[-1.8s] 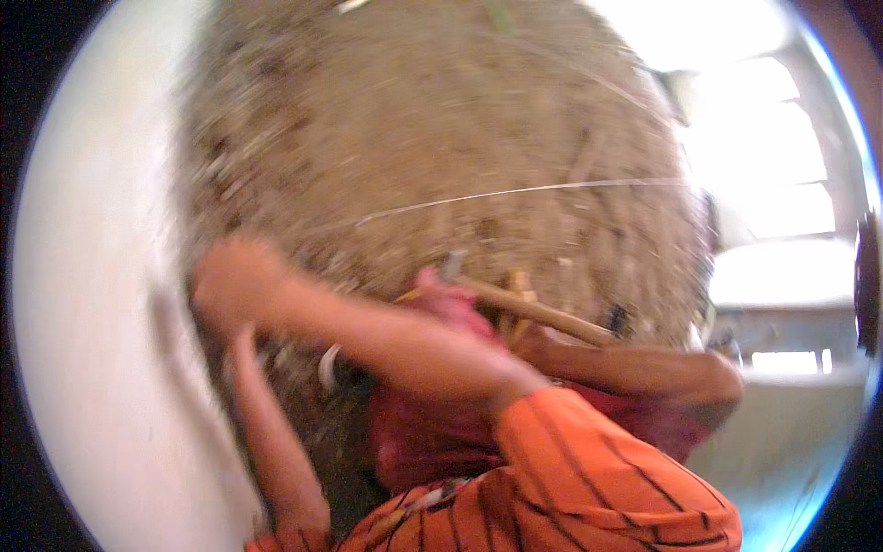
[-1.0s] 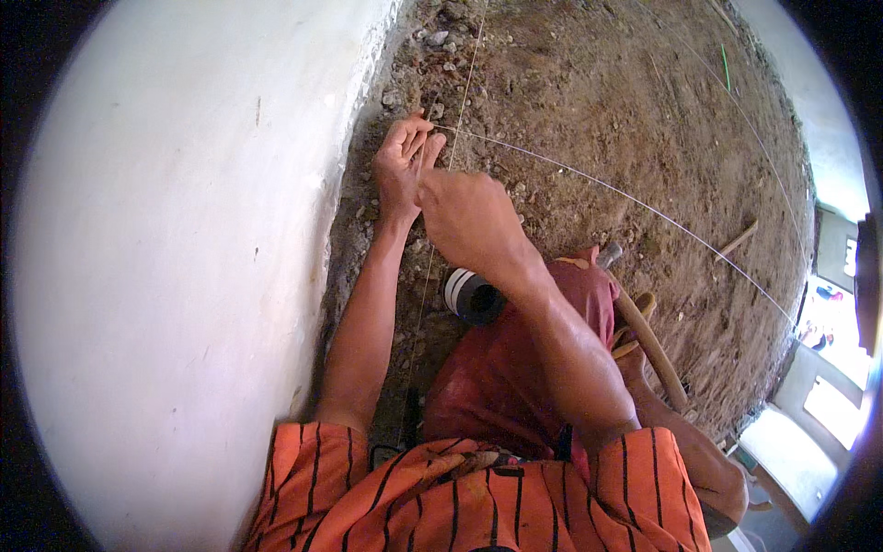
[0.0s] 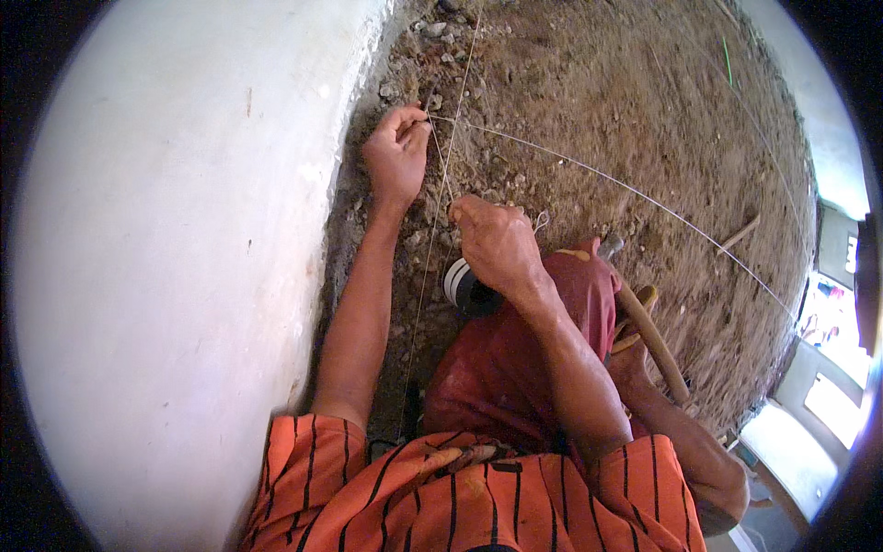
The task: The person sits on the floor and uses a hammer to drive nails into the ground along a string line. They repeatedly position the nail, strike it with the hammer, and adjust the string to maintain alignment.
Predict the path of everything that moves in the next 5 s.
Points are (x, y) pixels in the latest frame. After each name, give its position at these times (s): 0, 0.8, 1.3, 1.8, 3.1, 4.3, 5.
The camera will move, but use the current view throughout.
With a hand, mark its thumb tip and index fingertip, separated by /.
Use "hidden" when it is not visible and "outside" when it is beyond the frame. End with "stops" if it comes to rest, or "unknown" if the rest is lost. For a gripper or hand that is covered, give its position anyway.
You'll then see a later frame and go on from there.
white string line: (524, 142) (552, 151) (546, 147) (539, 146) (529, 143) (512, 137) (515, 135)
left hand: (427, 121)/(419, 117) (412, 120)/(411, 127) (407, 120)/(408, 128) (410, 121)/(411, 128) (405, 122)/(411, 126) (421, 112)/(413, 106) (431, 105)/(411, 100)
right hand: (468, 216)/(463, 216) (471, 133)/(475, 135) (446, 114)/(449, 108) (441, 122)/(446, 116) (434, 117)/(437, 106) (420, 154)/(419, 155) (446, 193)/(456, 153)

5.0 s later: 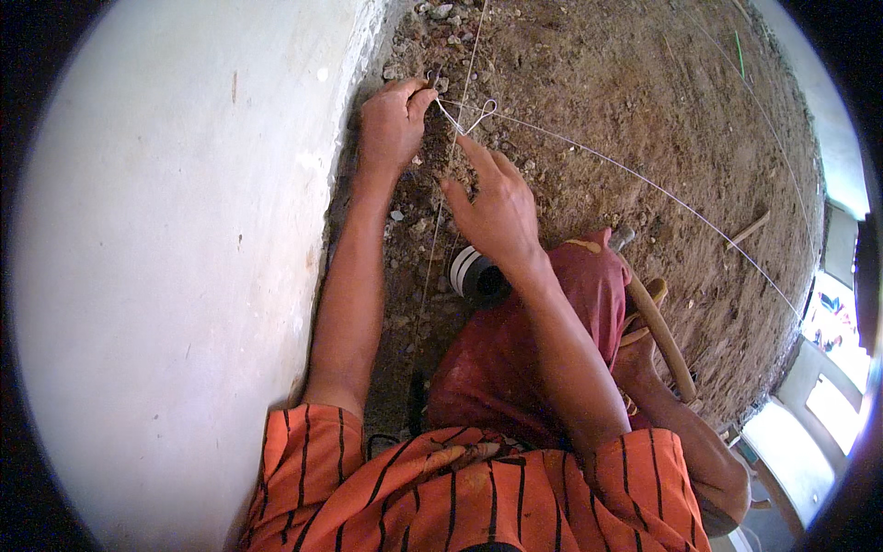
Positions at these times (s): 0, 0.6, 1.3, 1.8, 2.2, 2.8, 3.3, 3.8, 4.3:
black spool of white string: (476, 275) (551, 185) hidden hidden outside outside outside outside outside
white string line: (524, 124) (506, 115) (520, 122) (524, 131) (521, 129) (527, 131) (518, 133) (531, 135) (554, 140)
right hand: (452, 185)/(463, 143) (547, 184)/(551, 133) unknown

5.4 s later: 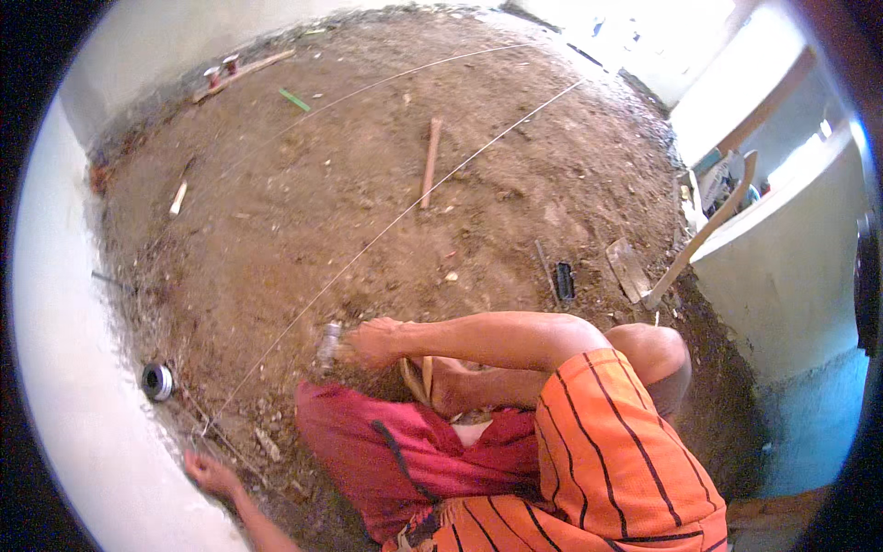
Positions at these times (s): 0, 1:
wooden-handled hammer: (335, 346) (546, 110)
left hand: (196, 454)/(186, 447) (275, 493)/(259, 480)
right hand: (353, 362)/(362, 350) (506, 114)/(500, 101)

